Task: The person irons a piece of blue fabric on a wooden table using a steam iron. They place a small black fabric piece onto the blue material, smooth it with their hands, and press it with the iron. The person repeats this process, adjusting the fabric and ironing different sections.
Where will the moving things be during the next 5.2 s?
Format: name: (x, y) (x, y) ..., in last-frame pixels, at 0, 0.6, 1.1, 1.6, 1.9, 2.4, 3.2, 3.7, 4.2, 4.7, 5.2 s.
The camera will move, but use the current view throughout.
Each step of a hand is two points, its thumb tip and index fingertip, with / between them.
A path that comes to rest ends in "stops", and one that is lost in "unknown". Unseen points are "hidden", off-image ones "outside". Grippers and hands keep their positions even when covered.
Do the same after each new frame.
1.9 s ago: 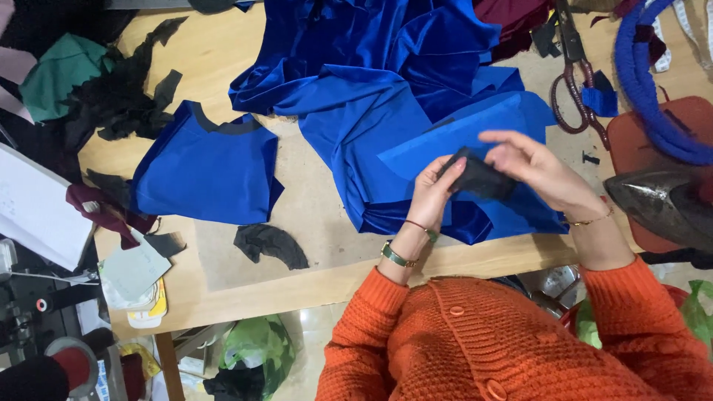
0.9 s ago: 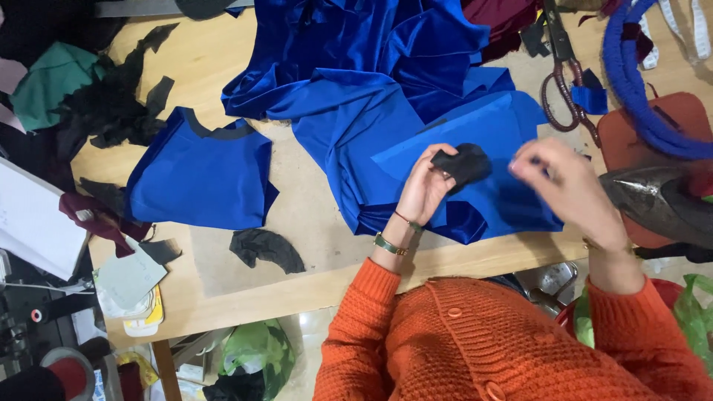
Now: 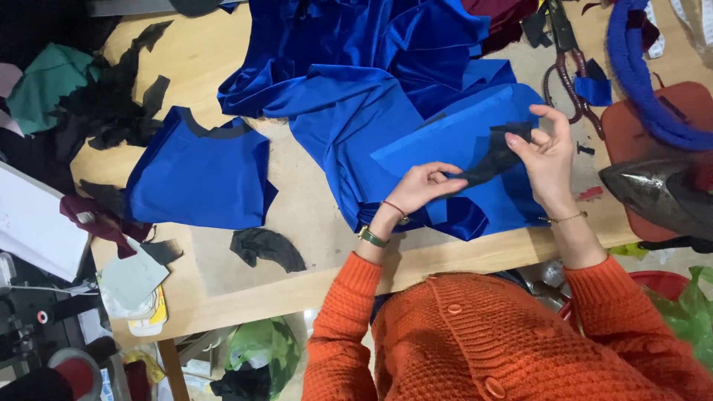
small black fabric strip: (495, 154) (464, 162) (465, 147) (470, 140) (461, 134) (465, 134) (467, 140) (466, 145) (470, 136) (462, 138) (464, 138)
left hand: (460, 186)/(460, 173) (445, 122)/(443, 121) (485, 120)/(484, 116) (455, 159)/(451, 146) (435, 147)/(426, 140) (435, 146)/(428, 129) (436, 151)/(429, 138) (436, 150)/(430, 140) (436, 151)/(439, 134) (439, 151)/(452, 142) (439, 153)/(448, 137)
right hand: (511, 137)/(536, 112) (490, 188)/(504, 165) (511, 168)/(513, 155) (506, 107)/(511, 108) (494, 119)/(507, 111) (504, 129)/(512, 117) (519, 139)/(512, 130) (503, 142)/(511, 129) (501, 130)/(508, 117) (477, 152)/(481, 126) (461, 167)/(468, 131)

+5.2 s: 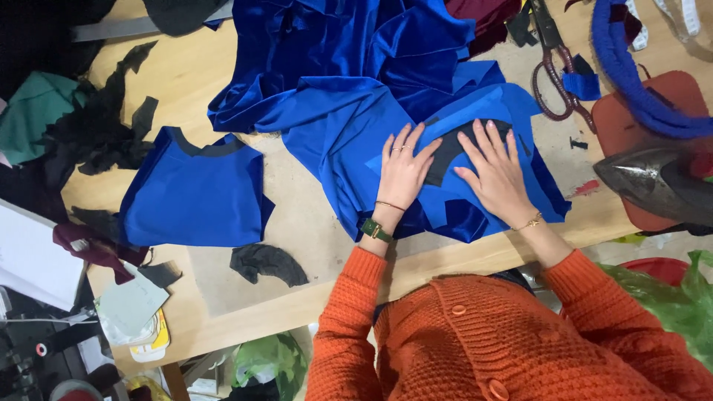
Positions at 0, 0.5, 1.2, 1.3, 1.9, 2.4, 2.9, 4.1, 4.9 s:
small black fabric strip: (457, 140) (455, 135) (457, 139) (451, 140) (459, 134) (471, 134) (473, 135) (511, 182) (593, 123)
left hand: (432, 156)/(441, 140) (447, 184)/(441, 152) (453, 188)/(438, 164) (451, 183)/(438, 165) (449, 163)/(443, 148) (442, 147)/(450, 131) (448, 155)/(446, 134) (494, 146)/(498, 131) (440, 150)/(423, 132)
right hand: (456, 169)/(460, 133) (453, 168)/(457, 134) (472, 157)/(482, 124) (459, 168)/(467, 134) (464, 166)/(471, 136) (486, 166)/(494, 134) (502, 162)/(514, 131) (511, 166)/(505, 166) (600, 115)/(599, 112)

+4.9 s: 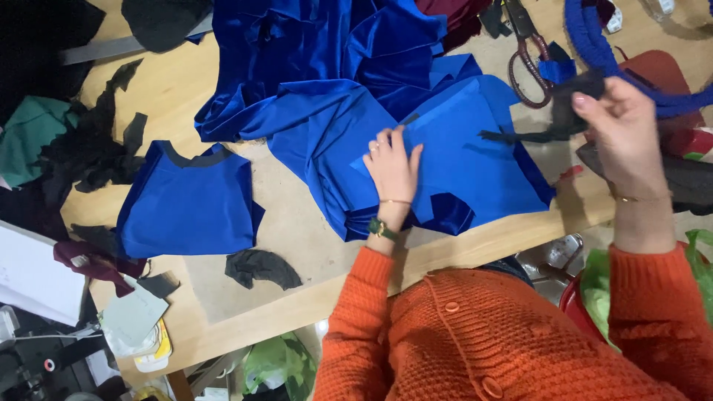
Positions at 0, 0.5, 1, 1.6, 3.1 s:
small black fabric strip: (566, 109) (606, 130) (512, 159) (453, 187) (517, 130)
large blue velvet garment piece: (368, 121) (371, 125) (365, 134) (366, 138) (368, 139)
left hand: (422, 146)/(405, 130) (518, 234)/(518, 225) (498, 222)/(472, 172) (358, 214)/(350, 206) (365, 198)/(361, 201)
right hand: (571, 100)/(571, 98) (622, 127)/(634, 141) (523, 161)/(529, 166) (462, 175)/(490, 187) (503, 125)/(514, 120)

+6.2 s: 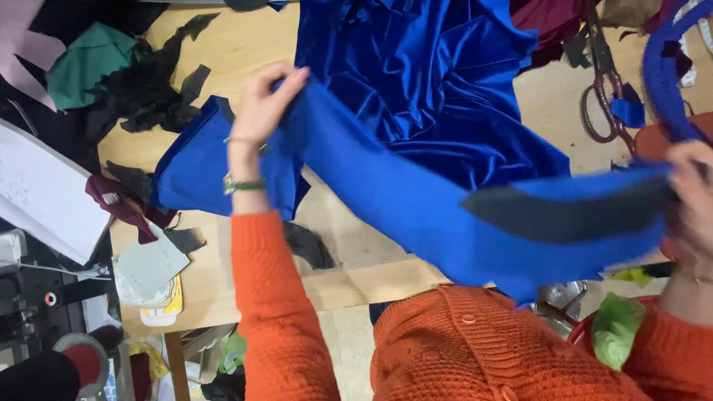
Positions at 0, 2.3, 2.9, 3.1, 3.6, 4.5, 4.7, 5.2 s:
small black fabric strip: hidden hidden hidden hidden hidden (417, 134) (411, 133) (461, 108)
large blue velvet garment piece: (429, 167) (466, 126) (457, 130) (452, 134) (452, 137) (447, 146) (444, 139) (442, 139)
left hand: (304, 73)/(301, 86) (486, 227)/(469, 206) (448, 201)/(426, 202) (418, 213)/(393, 201) (370, 219)/(366, 210) (376, 231)/(367, 225) (377, 231)/(367, 224) (382, 230)/(368, 208)

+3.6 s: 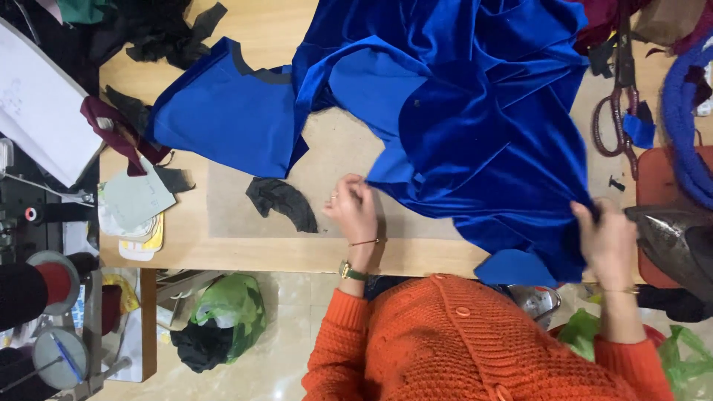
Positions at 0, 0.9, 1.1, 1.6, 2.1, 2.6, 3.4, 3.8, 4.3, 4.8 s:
small black fabric strip: hidden (428, 111) (421, 110) (478, 93) (538, 74) hidden hidden hidden (597, 28) (588, 227)
large blue velvet garment piece: (462, 123) (455, 129) (454, 122) (452, 120) (454, 124) (450, 117) (453, 113) (455, 115) (458, 117) (456, 138)
left hand: (364, 190)/(362, 180) (368, 204)/(360, 196) (369, 205)/(360, 195) (373, 202)/(364, 178) (452, 177)/(439, 164) (393, 145)/(385, 168) (402, 147)/(398, 150) (405, 146)/(403, 151) (442, 165)/(432, 137) (381, 200)/(397, 184)
right hand: (572, 204)/(585, 207) (416, 116)/(418, 105) (415, 111)/(420, 108) (589, 68)/(585, 53) (513, 69)/(519, 84) (528, 20)/(530, 14) (531, 12)/(531, 10) (500, 36)/(481, 11) (562, 36)/(575, 26) (585, 235)/(583, 225)

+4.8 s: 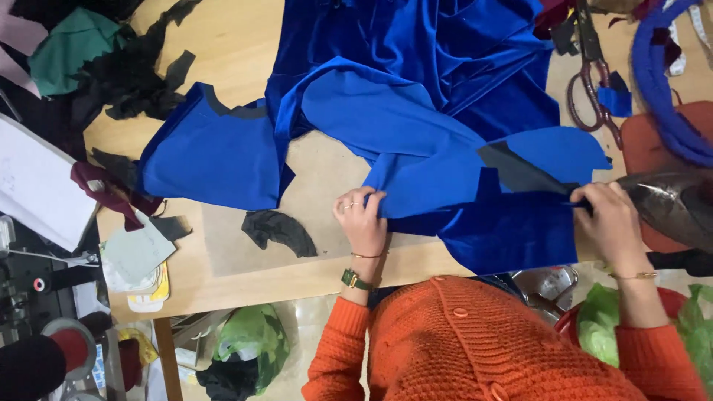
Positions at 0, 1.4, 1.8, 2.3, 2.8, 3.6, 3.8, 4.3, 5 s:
small black fabric strip: (583, 204) hidden (531, 196) (621, 194) (593, 204) hidden hidden hidden hidden
large blue velvet garment piece: (435, 139) (439, 117) (439, 120) (445, 139) (447, 139) (437, 141) stops
left hand: (372, 214)/(384, 195) (390, 214)/(392, 213) (387, 218)/(362, 195) (363, 232)/(366, 231) (381, 230)/(381, 224) (355, 143)/(346, 145) (371, 160)/(354, 156) (373, 224)/(378, 217) (360, 228)/(361, 232)
right hand: (581, 212)/(577, 202) (499, 11)/outside (523, 205)/(514, 178) (615, 188)/(612, 183) (588, 214)/(584, 195) (516, 211)/(506, 209) (518, 213)/(509, 210) (580, 206)/(572, 202) (556, 251)/(553, 238)

